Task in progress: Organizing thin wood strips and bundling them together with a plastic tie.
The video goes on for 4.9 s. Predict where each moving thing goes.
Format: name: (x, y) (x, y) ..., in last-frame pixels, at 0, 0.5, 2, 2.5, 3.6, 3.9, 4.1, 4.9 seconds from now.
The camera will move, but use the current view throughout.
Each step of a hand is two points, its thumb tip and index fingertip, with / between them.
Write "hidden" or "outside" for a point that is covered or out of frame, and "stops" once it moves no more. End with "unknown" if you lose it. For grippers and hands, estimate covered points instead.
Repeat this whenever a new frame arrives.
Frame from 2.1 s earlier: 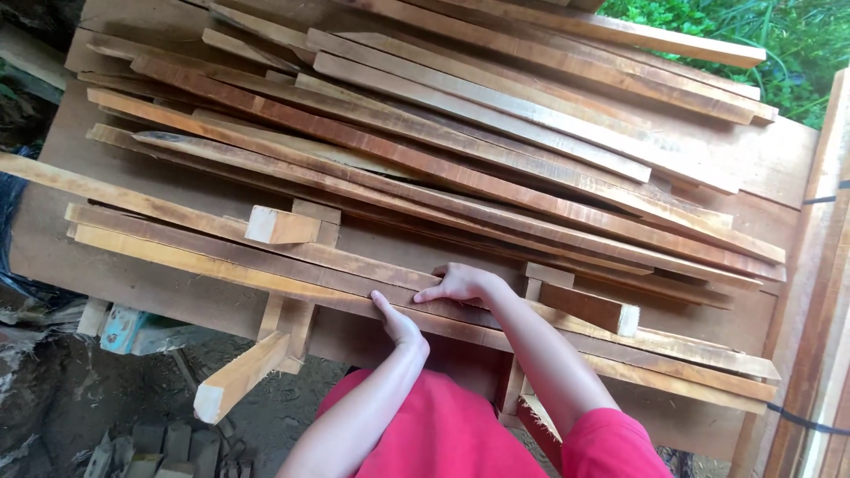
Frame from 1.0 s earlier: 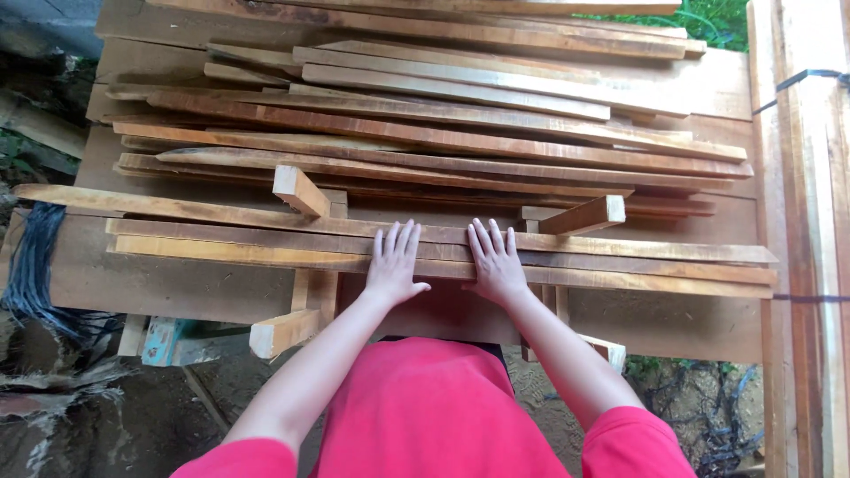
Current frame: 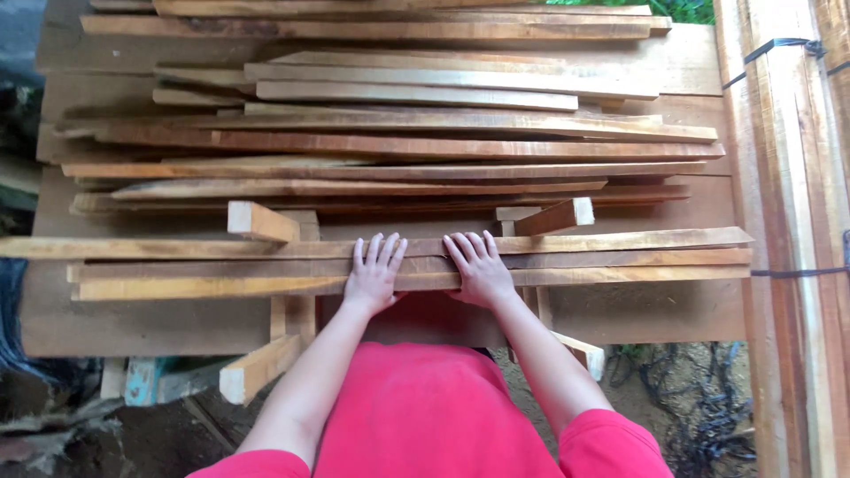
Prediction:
bundle of thin wood strips: (405, 266) (407, 262) (407, 254) (397, 262) (391, 265) (426, 260) (438, 255) (435, 254)
left hand: (388, 296)/(403, 241) (395, 297)/(397, 246) (409, 263)/(412, 282) (399, 251)/(398, 261) (348, 290)/(354, 292) (276, 286)/(257, 255) (265, 294)/(242, 256) (267, 292)/(240, 254)
right hand: (451, 295)/(446, 237) (450, 295)/(445, 238) (403, 264)/(446, 247) (403, 254)/(426, 240) (372, 292)/(373, 259) (302, 301)/(315, 257) (297, 299)/(312, 254) (302, 292)/(318, 249)

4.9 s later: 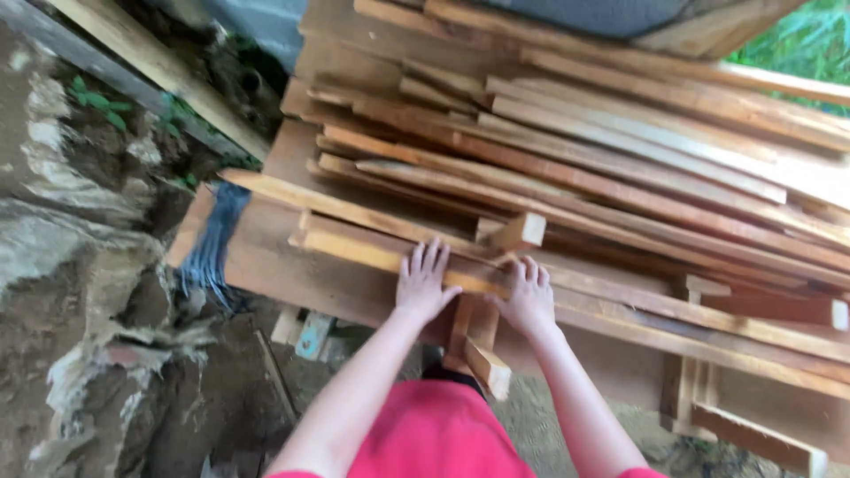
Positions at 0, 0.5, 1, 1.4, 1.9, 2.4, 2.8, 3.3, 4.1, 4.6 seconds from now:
bundle of thin wood strips: (564, 299) (564, 282) (567, 279) (567, 279) (567, 279) (567, 279) (567, 279) (549, 289) (560, 298) (559, 304)
black plastic tie: hidden hidden hidden hidden (248, 237) (269, 234) (371, 246) (455, 274) (463, 272) (464, 271)
left hand: (461, 290)/(446, 247) (358, 263)/(354, 233) (211, 244)/(205, 232) (226, 249)/(220, 244) (226, 246)/(221, 243) (232, 242)/(227, 241) (245, 231)/(219, 216) (449, 274)/(433, 246) stops
right hand: (489, 300)/(516, 265) (390, 268)/(410, 239) (244, 263)/(252, 251) (226, 241)/(236, 234) (244, 233)/(253, 233) (238, 225)/(253, 227) (342, 221)/(348, 228) (458, 252)/(454, 264) (453, 257)/(452, 249) (455, 258)/(456, 259)

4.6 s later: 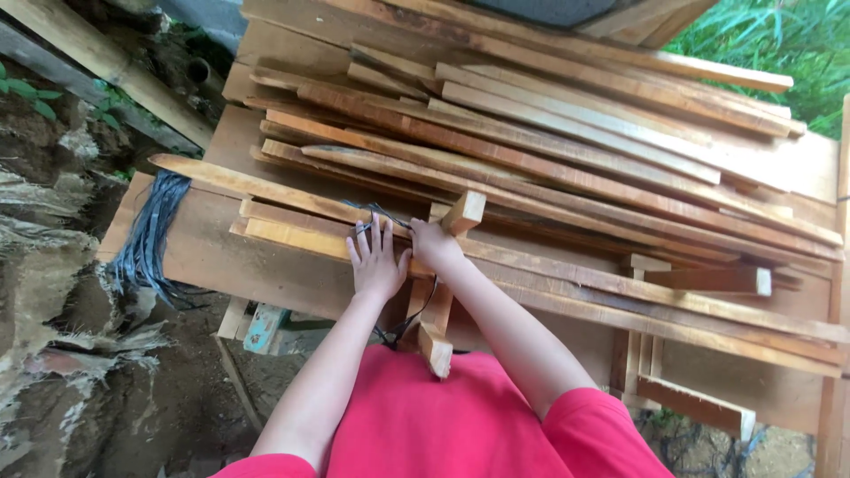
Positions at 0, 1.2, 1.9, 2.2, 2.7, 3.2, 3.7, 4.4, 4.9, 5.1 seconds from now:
black plastic tie: (422, 247) (426, 269) (426, 250) (423, 254) (408, 257) (407, 269) (403, 242) (406, 211) (405, 226) (403, 236)
left hand: (409, 253)/(387, 223) (348, 258)/(367, 255) (370, 294)/(389, 299) (375, 299)/(393, 300) (386, 306)/(401, 306) (412, 275)/(416, 281) (401, 252)/(413, 260) (384, 291)/(400, 297) (412, 222)/(418, 210) (413, 210)/(411, 210)
right hand: (413, 234)/(414, 237) (365, 193)/(392, 216) (444, 260)/(416, 240) (444, 270)/(422, 253) (426, 257)/(424, 253) (402, 256)/(408, 265) (435, 249)/(410, 215) (404, 216)/(400, 223) (407, 221)/(405, 226) (405, 229)/(406, 234)

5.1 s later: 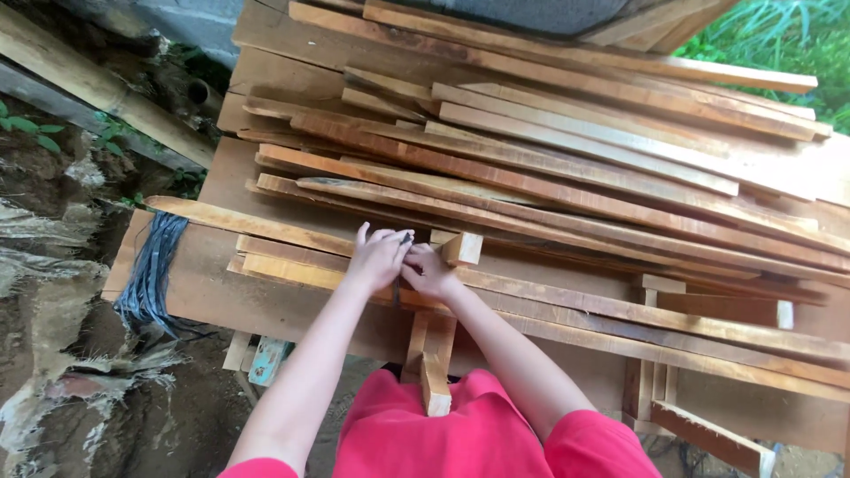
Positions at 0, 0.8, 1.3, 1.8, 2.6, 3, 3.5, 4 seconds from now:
left hand: (408, 246)/(408, 243) (385, 282)/(382, 269) (404, 273)/(400, 274) (398, 270)/(399, 276) (404, 274)/(401, 276) (400, 269)/(397, 272) (399, 260)/(395, 276) (394, 274)/(405, 292)
right hand: (400, 267)/(401, 271) (399, 253)/(408, 269) (398, 250)/(405, 263) (404, 271)/(398, 262) (413, 273)/(410, 281) (404, 275)/(404, 273) (399, 244)/(394, 251) (405, 233)/(406, 240)

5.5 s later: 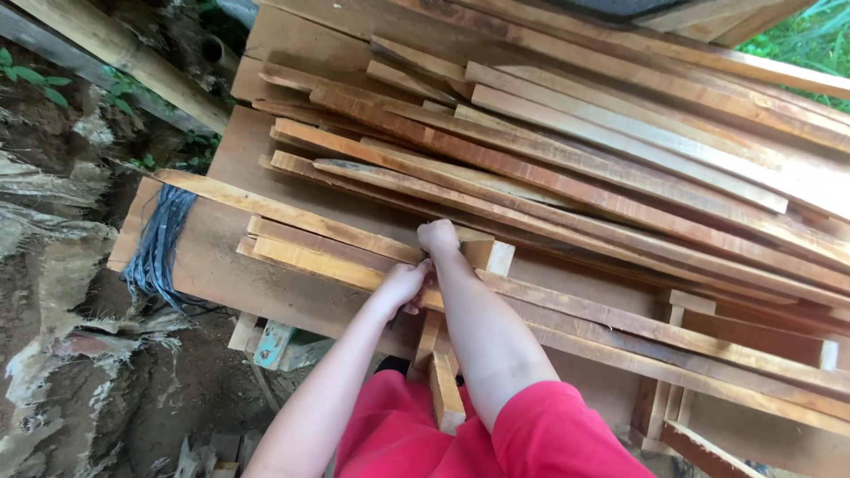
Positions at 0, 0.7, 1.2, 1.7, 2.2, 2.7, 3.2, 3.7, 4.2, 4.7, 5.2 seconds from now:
left hand: (430, 264)/(429, 284) (429, 257)/(440, 270) (432, 275)/(434, 286) (435, 279)/(439, 287) (428, 266)/(443, 277) (429, 270)/(437, 284) (428, 263)/(442, 282) (430, 262)/(441, 288) (429, 264)/(440, 284) (424, 254)/(425, 262) (437, 254)/(427, 263)
right hand: (425, 230)/(431, 234) (427, 235)/(430, 239) (418, 233)/(427, 243) (424, 247)/(423, 248) (426, 246)/(417, 258) (429, 235)/(432, 244) (429, 240)/(431, 245) (430, 239)/(436, 240) (432, 234)/(440, 237) (434, 236)/(437, 239) (435, 250)/(435, 249)

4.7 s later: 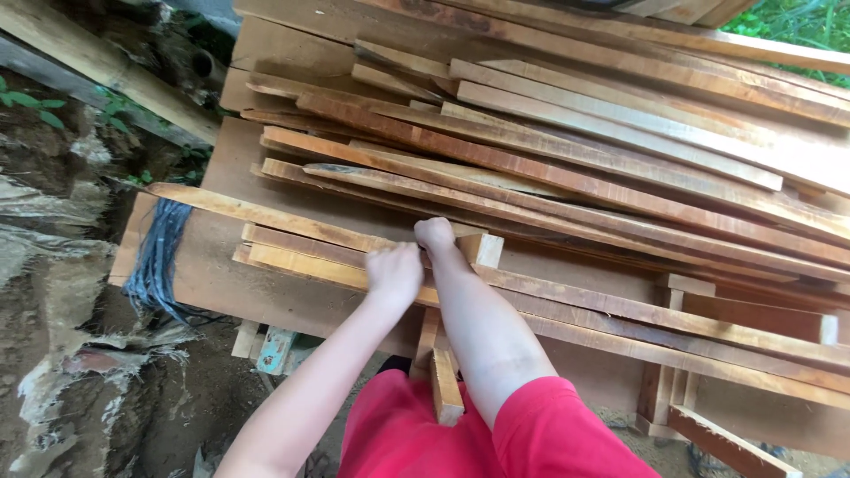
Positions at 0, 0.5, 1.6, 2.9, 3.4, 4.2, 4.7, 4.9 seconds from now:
left hand: (411, 251)/(413, 259) (423, 251)/(414, 260) (417, 256)/(419, 267) (416, 258)/(417, 265) (417, 255)/(417, 263) (416, 265)/(417, 268) (400, 217)/(400, 217) (419, 207)/(419, 206)
right hand: (423, 234)/(427, 237) (427, 248)/(427, 248) (420, 236)/(419, 244) (420, 241)/(416, 255) (420, 238)/(415, 246) (410, 229)/(411, 230) (414, 234)/(412, 245) (414, 245)/(412, 242)

